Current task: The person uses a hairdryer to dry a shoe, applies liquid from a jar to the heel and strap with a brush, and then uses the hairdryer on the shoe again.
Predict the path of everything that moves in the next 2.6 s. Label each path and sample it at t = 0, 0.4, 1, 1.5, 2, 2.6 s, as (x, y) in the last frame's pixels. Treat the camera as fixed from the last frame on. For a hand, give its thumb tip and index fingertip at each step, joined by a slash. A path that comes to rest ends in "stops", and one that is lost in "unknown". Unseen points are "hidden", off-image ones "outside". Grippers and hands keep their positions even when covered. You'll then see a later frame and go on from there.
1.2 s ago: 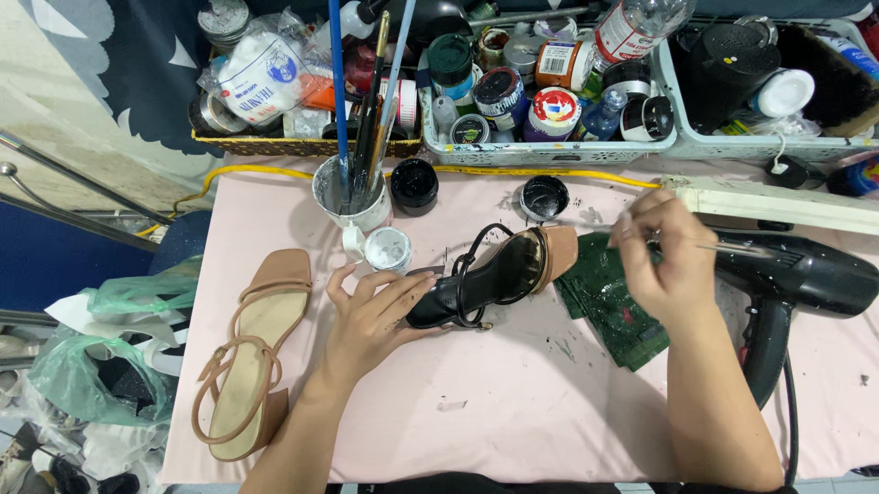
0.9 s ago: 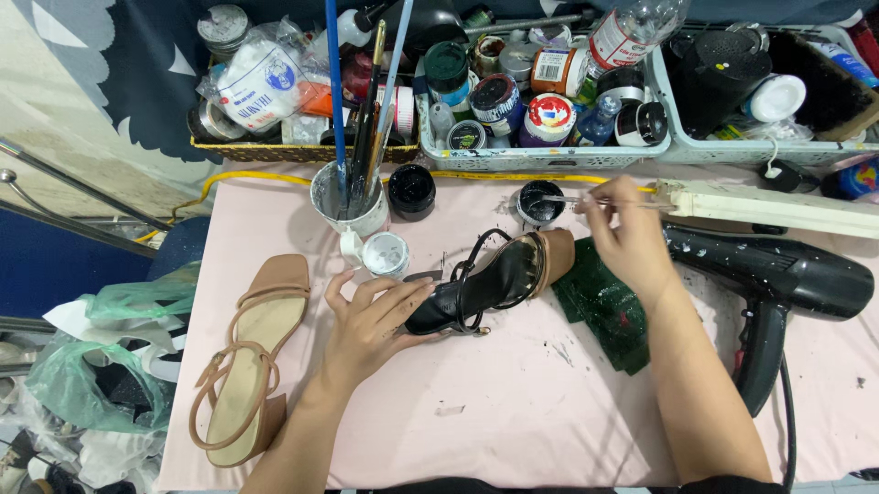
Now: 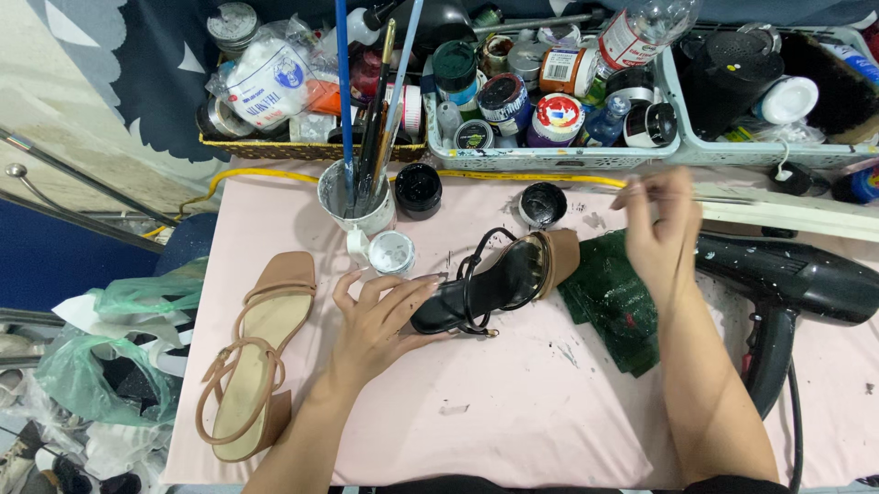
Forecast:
thin paintbrush: (676, 196) (758, 236) (661, 333) (643, 333) (635, 309) (628, 259)
right hand: (630, 182)/(641, 190) (754, 223)/(773, 243) (644, 311)/(660, 315) (609, 299)/(617, 306) (622, 290)/(630, 296) (599, 251)/(610, 248)

